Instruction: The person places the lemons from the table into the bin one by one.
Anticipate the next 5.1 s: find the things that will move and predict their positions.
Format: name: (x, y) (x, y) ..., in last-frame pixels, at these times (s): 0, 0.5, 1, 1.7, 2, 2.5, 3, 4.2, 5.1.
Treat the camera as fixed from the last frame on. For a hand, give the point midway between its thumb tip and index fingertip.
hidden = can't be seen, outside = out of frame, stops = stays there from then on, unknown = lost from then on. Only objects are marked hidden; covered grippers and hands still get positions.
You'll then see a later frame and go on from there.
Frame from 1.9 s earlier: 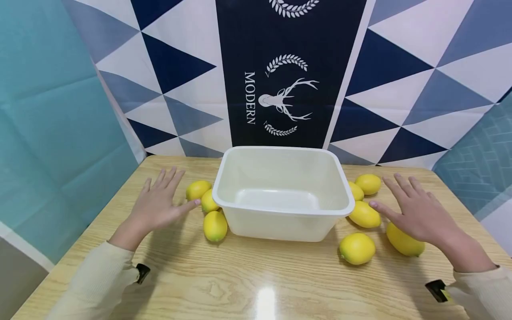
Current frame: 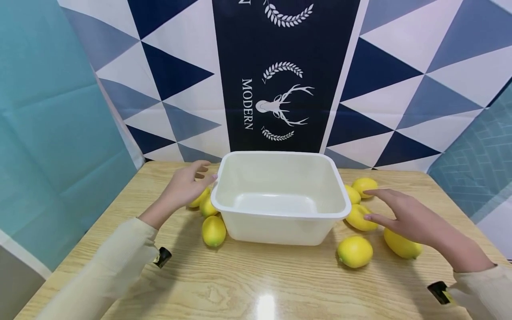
left hand: (221, 169) (221, 164) (225, 162) (228, 167) (230, 170) (230, 174) stops
right hand: (372, 205) (370, 211) (369, 217) (365, 224) (363, 229) (361, 236) (359, 243) (355, 262) (354, 264)

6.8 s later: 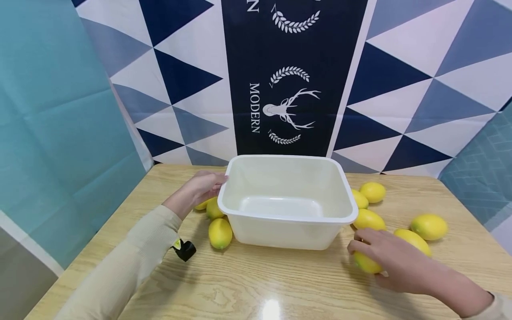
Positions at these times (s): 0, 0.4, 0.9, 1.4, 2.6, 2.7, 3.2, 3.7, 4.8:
yellow lemon: (370, 259) (378, 253) (381, 248) (382, 230) (381, 191) (378, 188) (360, 173) (336, 166) (314, 166)
right hand: (371, 265) (378, 260) (381, 255) (384, 239) (381, 199) (379, 196) (360, 184) (340, 177) (315, 174)

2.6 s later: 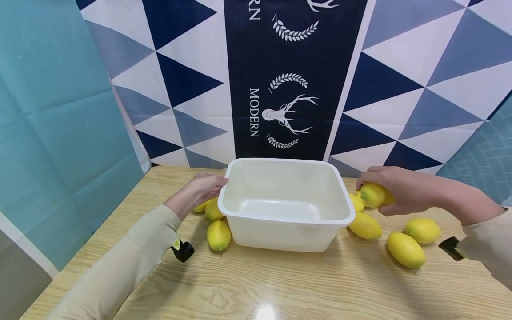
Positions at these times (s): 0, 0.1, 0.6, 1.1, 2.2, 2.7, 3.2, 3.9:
yellow lemon: (376, 194) (373, 191) (359, 174) (342, 168) (321, 174) (312, 176) (318, 180) (254, 199)
right hand: (377, 202) (374, 199) (356, 188) (337, 180) (313, 177) (305, 179) (312, 185) (322, 174)

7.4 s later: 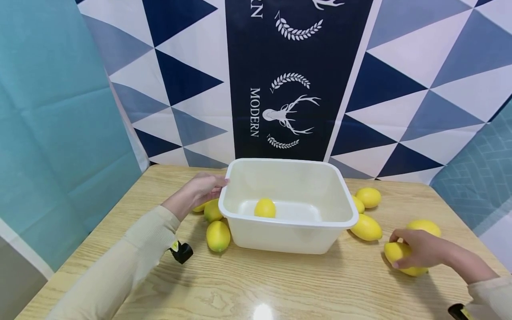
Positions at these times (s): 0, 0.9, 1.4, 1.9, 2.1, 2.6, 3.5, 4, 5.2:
yellow lemon: (404, 258) (391, 255) (390, 255) (386, 252) (385, 249) (382, 242) (377, 226) (379, 216) (371, 199)
right hand: (400, 254) (388, 261) (386, 259) (384, 257) (383, 254) (381, 248) (380, 231) (381, 222) (374, 204)

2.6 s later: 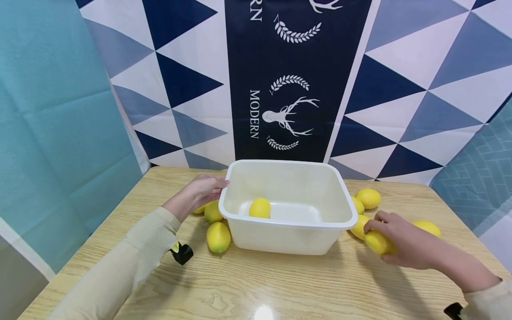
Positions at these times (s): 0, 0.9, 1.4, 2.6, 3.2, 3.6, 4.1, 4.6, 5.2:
yellow lemon: (381, 243) (376, 226) (378, 217) (369, 200) (356, 190) (341, 181) (323, 176) (311, 171) (304, 203)
right hand: (380, 248) (379, 231) (380, 222) (373, 204) (360, 192) (345, 184) (326, 181) (314, 177) (307, 178)

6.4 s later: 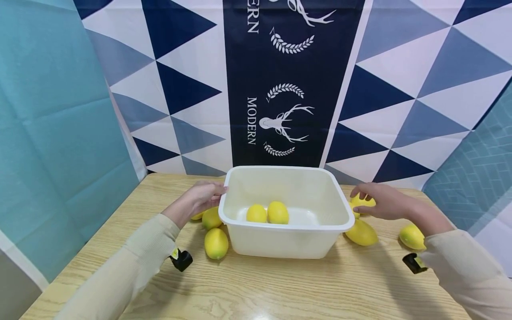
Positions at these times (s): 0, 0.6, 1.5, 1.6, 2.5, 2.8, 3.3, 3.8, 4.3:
yellow lemon: (361, 233) (361, 233) (360, 232) (360, 233) (357, 236) (356, 238) (360, 243) (357, 237) (360, 233)
right hand: (360, 206) (361, 229) (361, 232) (360, 233) (357, 236) (356, 238) (361, 248) (356, 234) (357, 232)

